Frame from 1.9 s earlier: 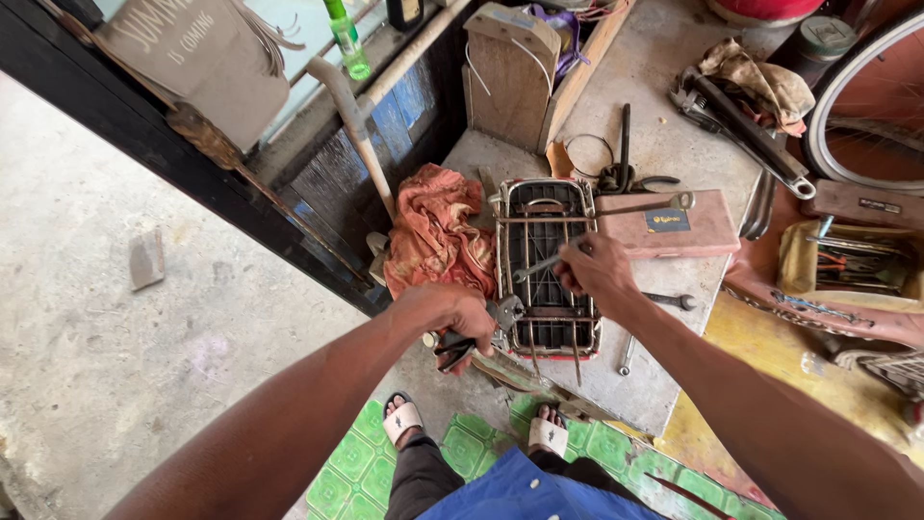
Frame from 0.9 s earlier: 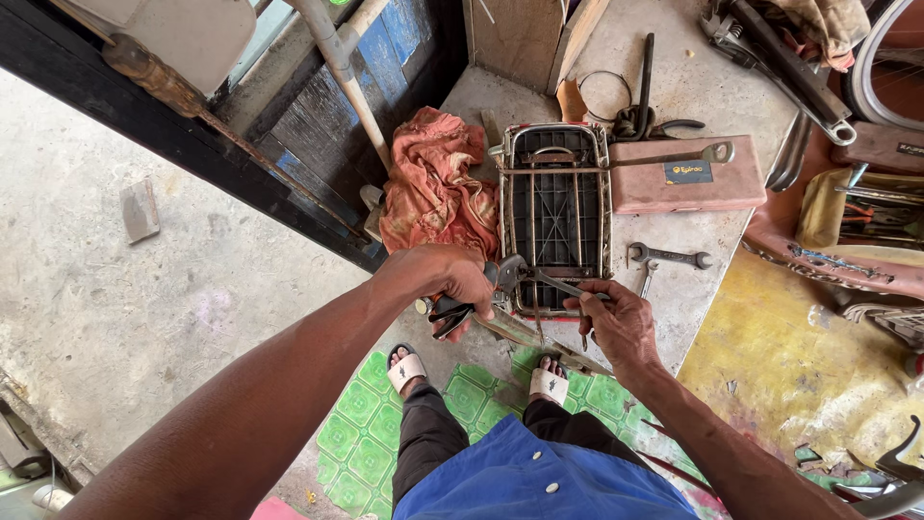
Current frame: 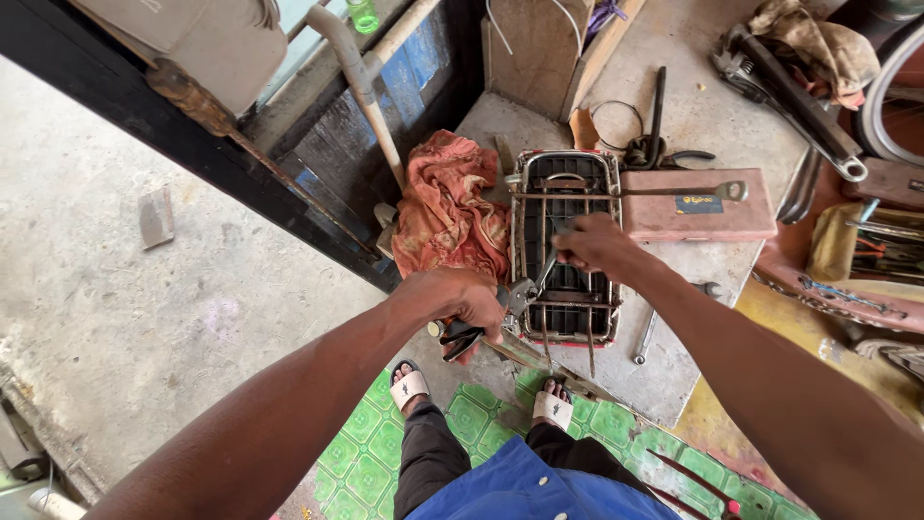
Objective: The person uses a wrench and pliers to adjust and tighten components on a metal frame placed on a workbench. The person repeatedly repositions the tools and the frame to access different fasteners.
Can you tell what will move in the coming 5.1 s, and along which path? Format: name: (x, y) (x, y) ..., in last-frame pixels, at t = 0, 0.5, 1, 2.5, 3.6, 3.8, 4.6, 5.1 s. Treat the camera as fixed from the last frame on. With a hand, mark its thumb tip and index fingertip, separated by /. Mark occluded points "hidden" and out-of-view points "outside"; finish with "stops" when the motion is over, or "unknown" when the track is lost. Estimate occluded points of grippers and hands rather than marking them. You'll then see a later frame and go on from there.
small steel wrench: (550, 261) (576, 264) (579, 295) (583, 305) (563, 282) (529, 261) (576, 303) (571, 317)
right hand: (549, 238)/(552, 248) (594, 246)/(590, 252) (596, 283)/(596, 287) (600, 302)/(599, 306) (571, 261)/(577, 272) (510, 237)/(524, 242) (602, 297)/(600, 301) (586, 321)/(585, 326)

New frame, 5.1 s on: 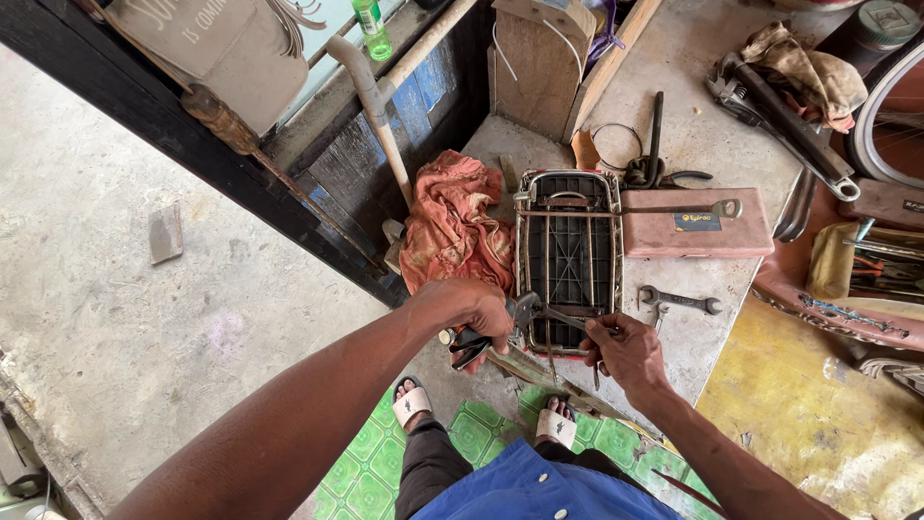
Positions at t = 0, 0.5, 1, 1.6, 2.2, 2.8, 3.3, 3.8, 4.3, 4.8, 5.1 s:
small steel wrench: (575, 322) (536, 268) (556, 261) (581, 319) (576, 321) (522, 264) (573, 292) (579, 311) (577, 306) (548, 267) (547, 261)
right hand: (589, 326)/(588, 330) (514, 243)/(525, 240) (566, 240)/(573, 256) (601, 322)/(598, 326) (593, 325)/(591, 329) (498, 241)/(513, 239) (601, 283)/(600, 290) (601, 313)/(597, 316) (600, 304)/(597, 308) (541, 237)/(550, 248) (537, 228)/(547, 237)

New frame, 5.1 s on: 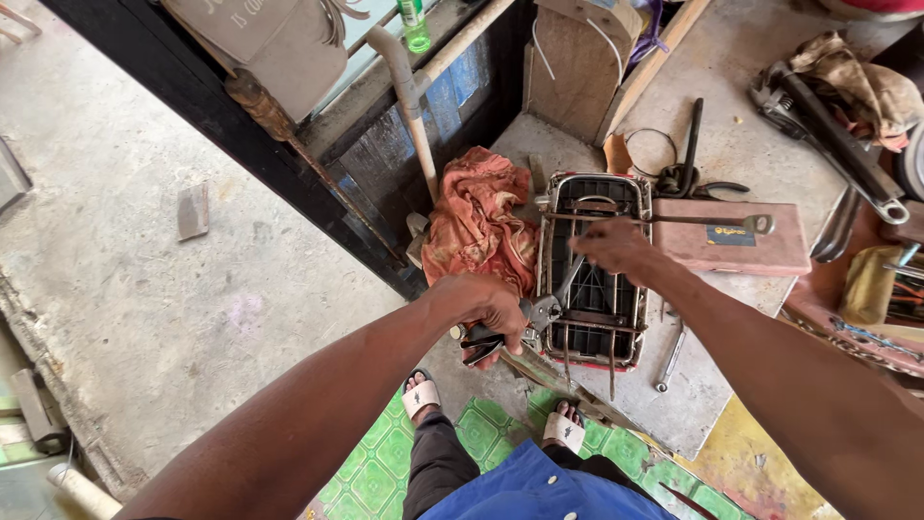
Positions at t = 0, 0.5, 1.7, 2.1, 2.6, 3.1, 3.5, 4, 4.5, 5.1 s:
small steel wrench: (572, 273) (608, 329) (579, 337) (588, 319) (567, 277) (604, 286) (605, 337) stops
left hand: (517, 347)/(511, 344) (523, 362)/(509, 364) (518, 346)/(506, 348) (514, 347)/(504, 348) (510, 341)/(499, 347) (519, 352)/(508, 355) (529, 349)/(519, 350) stops
right hand: (564, 239)/(574, 249) (639, 332)/(634, 334) (590, 354)/(590, 359) (596, 324)/(605, 328) (552, 250)/(556, 259) (627, 263)/(626, 273) (622, 348)/(622, 344) (616, 349)/(615, 347) stops

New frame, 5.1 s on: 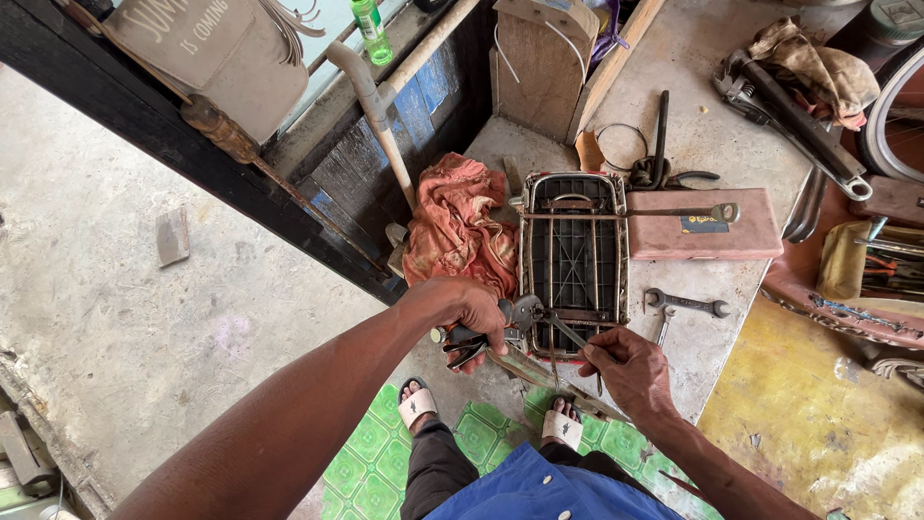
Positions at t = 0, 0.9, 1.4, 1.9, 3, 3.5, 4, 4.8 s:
locking pliers: (505, 318) (502, 324) (507, 333) (507, 334) (521, 327) (508, 321) (511, 320) (504, 328)
small steel wrench: (573, 335) (562, 339) (557, 302) (548, 303) (616, 334) (572, 327) (571, 323) (547, 295)
left hand: (501, 348)/(491, 351) (501, 350)/(491, 354) (502, 363)/(493, 360) (499, 367)/(482, 375) (522, 358)/(504, 361) (507, 358)/(495, 347) stops
right hand: (590, 350)/(588, 347) (574, 351)/(576, 350) (563, 293)/(563, 287) (545, 301)/(544, 301) (628, 343)/(625, 340) (583, 334)/(579, 329) (581, 328)/(579, 327) (547, 293)/(548, 287)

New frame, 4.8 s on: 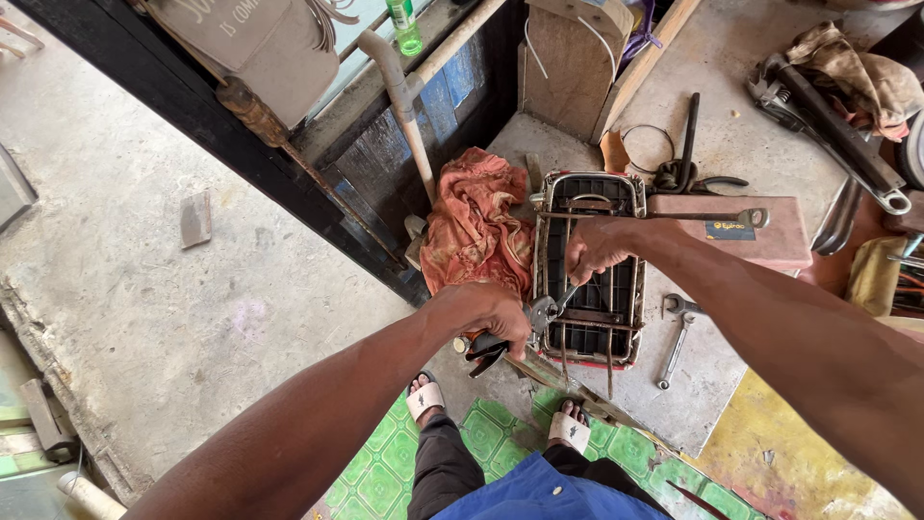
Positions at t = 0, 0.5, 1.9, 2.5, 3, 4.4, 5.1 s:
locking pliers: (523, 324) (525, 325) (486, 348) (494, 361) (503, 360) (450, 286) (493, 284)
small steel wrench: (569, 292) (620, 275) hidden hidden hidden hidden hidden
left hand: (521, 359)/(511, 341) (529, 357)/(523, 343) (519, 333)/(508, 347) (528, 356)/(518, 353) (537, 363)/(529, 360) (477, 262)/(470, 276) (513, 279)/(515, 289)
right hand: (569, 290)/(570, 284) (632, 273)/(634, 279) (511, 383)/(491, 363) (517, 356)/(513, 359) (526, 346)/(511, 349) (325, 289)/(336, 297) (409, 263)/(456, 272)

